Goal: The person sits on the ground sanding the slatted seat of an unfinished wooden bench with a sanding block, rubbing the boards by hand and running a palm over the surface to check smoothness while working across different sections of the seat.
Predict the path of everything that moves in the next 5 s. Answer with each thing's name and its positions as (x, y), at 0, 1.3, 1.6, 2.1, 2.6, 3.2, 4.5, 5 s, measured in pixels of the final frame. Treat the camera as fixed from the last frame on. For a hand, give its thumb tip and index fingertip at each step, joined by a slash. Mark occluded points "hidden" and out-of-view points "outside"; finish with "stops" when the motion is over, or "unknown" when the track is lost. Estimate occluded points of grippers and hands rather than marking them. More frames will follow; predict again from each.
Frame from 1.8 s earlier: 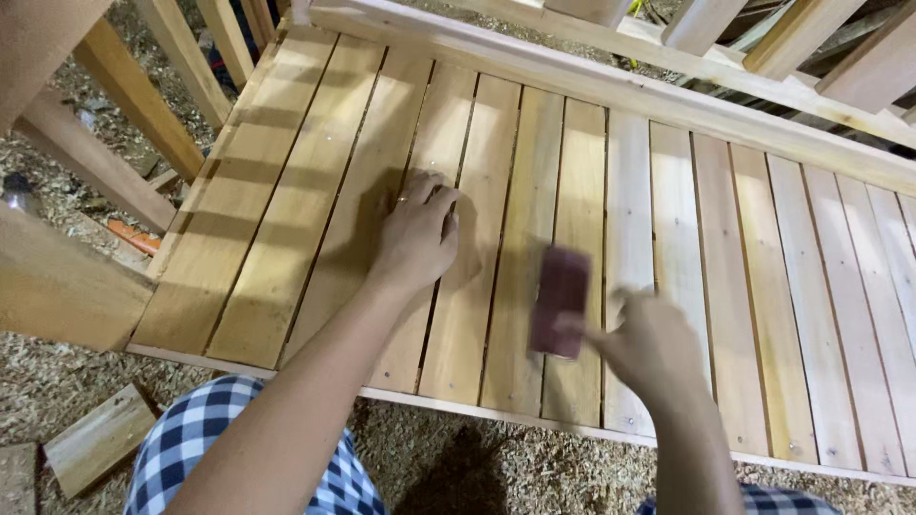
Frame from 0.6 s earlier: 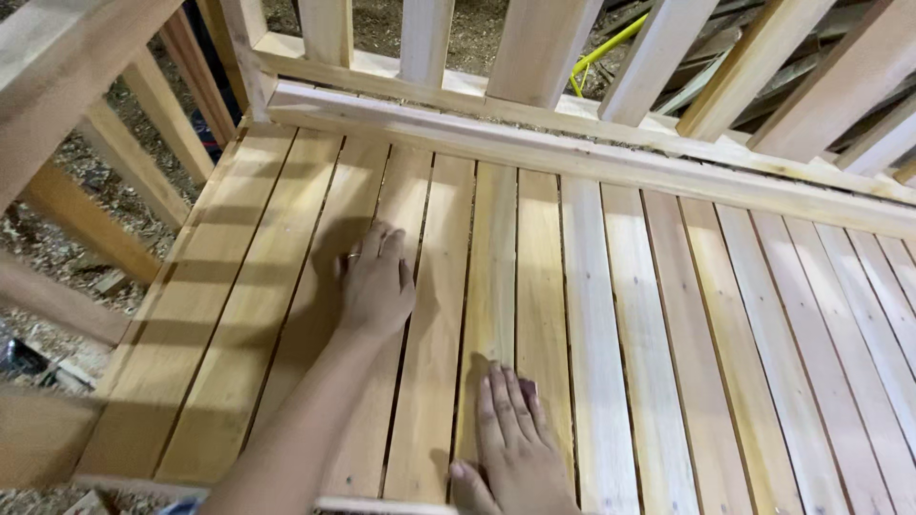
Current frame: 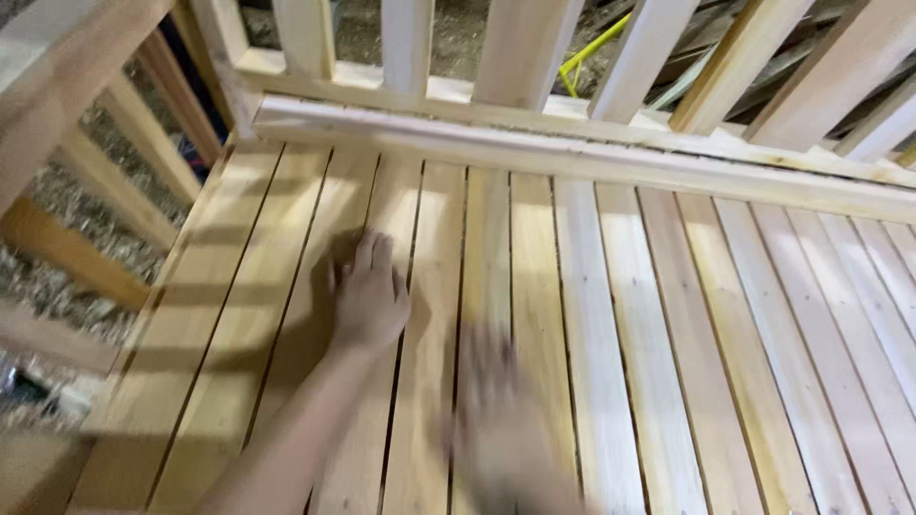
dark red sanding block: hidden hidden hidden (557, 385) (545, 247) (577, 212) (570, 234) (578, 226)
left hand: (397, 274)/(385, 237) (403, 271)/(388, 238) (404, 272)/(387, 241) (427, 278)/(420, 242) (477, 268)/(467, 237) (485, 279)/(472, 244) (501, 260)/(490, 220) (498, 260)/(486, 219)
right hand: (437, 411)/(467, 341) (474, 351)/(508, 289) (486, 345)/(528, 280) (508, 428)/(536, 364) (505, 269)/(522, 222) (532, 223)/(558, 186) (553, 249)/(552, 215) (563, 235)/(564, 208)

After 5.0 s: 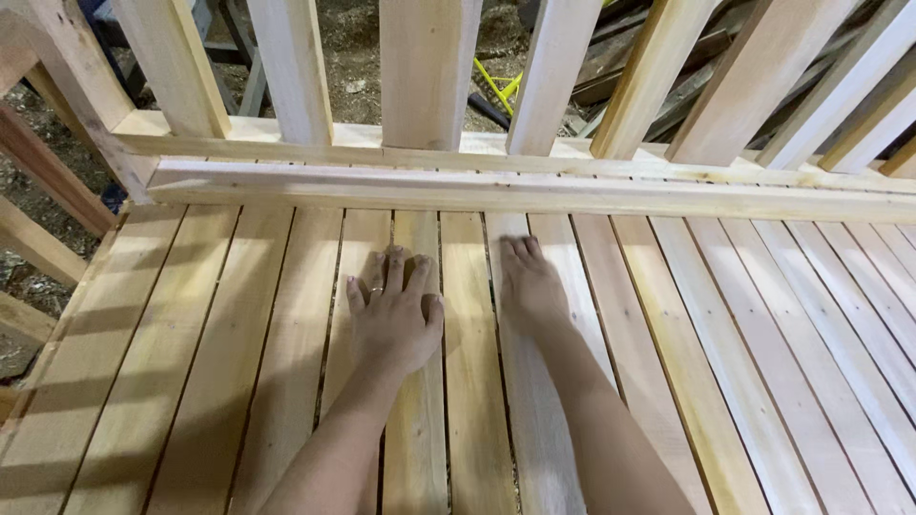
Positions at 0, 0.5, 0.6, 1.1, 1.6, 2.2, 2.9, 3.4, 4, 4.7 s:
dark red sanding block: (521, 252) (529, 228) (525, 240) (531, 338) (548, 468) (535, 375) (536, 389) (534, 233) (573, 286) (568, 315)
right hand: (507, 263)/(506, 234) (511, 240)/(511, 214) (510, 250)/(508, 219) (487, 387)/(521, 327) outside/(533, 452) (489, 441)/(525, 375) (491, 453)/(523, 377) (488, 242)/(521, 205) (532, 314)/(558, 270) (526, 354)/(546, 292)

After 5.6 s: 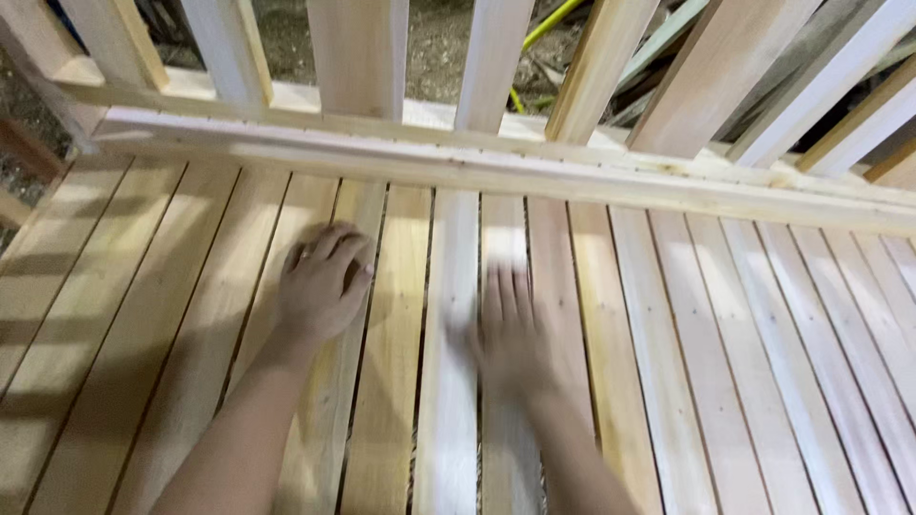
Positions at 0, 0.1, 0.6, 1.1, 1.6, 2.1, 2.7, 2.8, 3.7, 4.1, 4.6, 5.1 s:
dark red sanding block: (518, 361) (518, 369) (543, 373) (566, 377) (572, 377) (555, 234) (549, 228) (548, 227) hidden hidden hidden hidden
left hand: (368, 271)/(361, 242) (368, 269)/(364, 239) (368, 265)/(364, 238) (475, 322)/(463, 277) (476, 319)/(465, 275) (476, 318)/(463, 273) (472, 320)/(461, 274) (472, 315)/(462, 271) (474, 316)/(464, 277) (476, 315)/(459, 271) (489, 324)/(462, 273) (481, 318)/(469, 273)
right hand: (466, 323)/(495, 275) (468, 414)/(506, 352) (458, 283)/(486, 242) (520, 422)/(558, 361) (531, 415)/(560, 367) (502, 256)/(547, 213) (498, 286)/(544, 241) (497, 249)/(539, 206) (533, 419)/(557, 383) (490, 276)/(543, 226) (537, 405)/(547, 395) (529, 368)/(549, 324)

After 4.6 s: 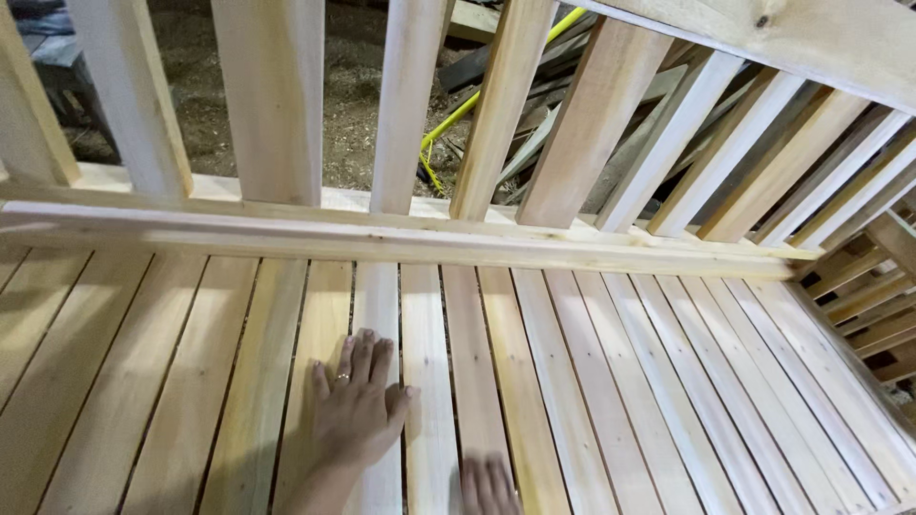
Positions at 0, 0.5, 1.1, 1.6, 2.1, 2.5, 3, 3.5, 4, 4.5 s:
dark red sanding block: hidden hidden hidden hidden hidden hidden (468, 324) (482, 406) (499, 502) (503, 501)
right hand: (463, 461)/(469, 448) (452, 424)/(465, 379) (421, 337)/(456, 292) (422, 313)/(452, 273) (442, 487)/(475, 427) (431, 439)/(461, 390) (430, 348)/(461, 304) (435, 392)/(469, 344) outside/(485, 486) outside/(503, 501)

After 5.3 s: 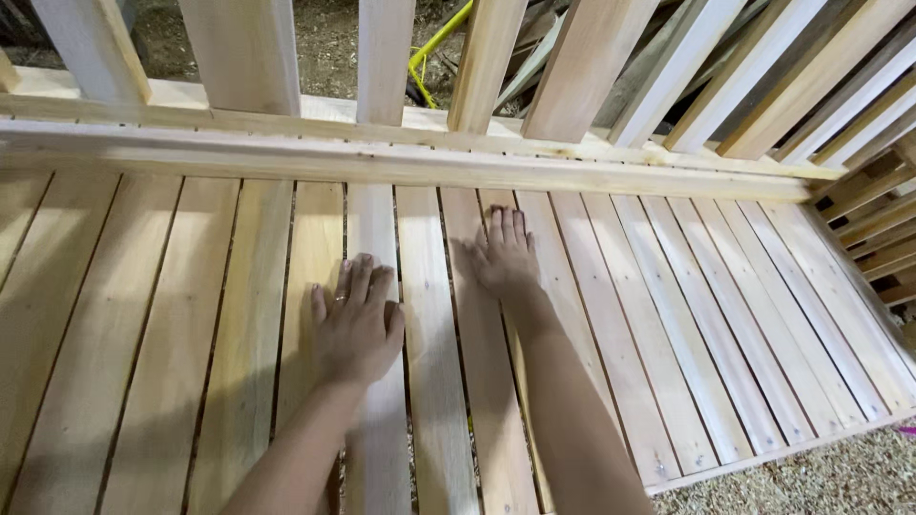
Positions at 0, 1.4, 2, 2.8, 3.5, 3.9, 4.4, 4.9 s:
dark red sanding block: (504, 226) (496, 225) (538, 290) (562, 456) (572, 473) hidden hidden hidden
left hand: (398, 308)/(384, 265) (404, 309)/(380, 265) (421, 311)/(396, 265) (431, 316)/(405, 270) (498, 340)/(488, 293) (481, 335)/(481, 296) (478, 338)/(483, 297) (459, 316)/(448, 274)
right hand: (468, 242)/(499, 211) (454, 245)/(483, 208) (492, 311)/(528, 272) (509, 476)/(559, 423) outside/(565, 452) (510, 355)/(545, 312) (512, 374)/(555, 337) (500, 407)/(528, 359)

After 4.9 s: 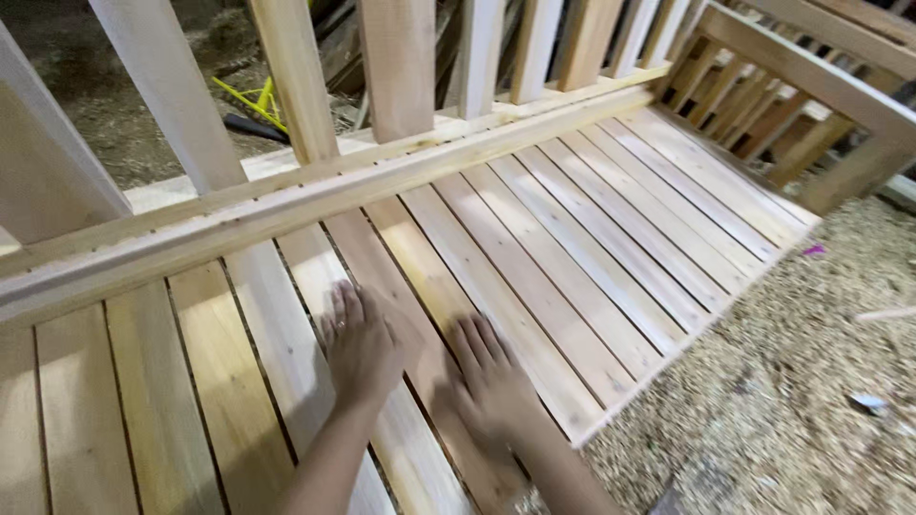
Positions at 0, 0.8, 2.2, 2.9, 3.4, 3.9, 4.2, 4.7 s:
dark red sanding block: hidden (441, 270) (451, 227) (461, 256) (502, 334) (432, 205) (470, 258) (458, 240)
right hand: (453, 383)/(462, 329) (399, 300)/(418, 258) (419, 245)/(437, 211) (431, 290)/(440, 251) (479, 375)/(491, 318) (398, 227)/(416, 194) (434, 284)/(453, 242) (417, 258)/(439, 218)

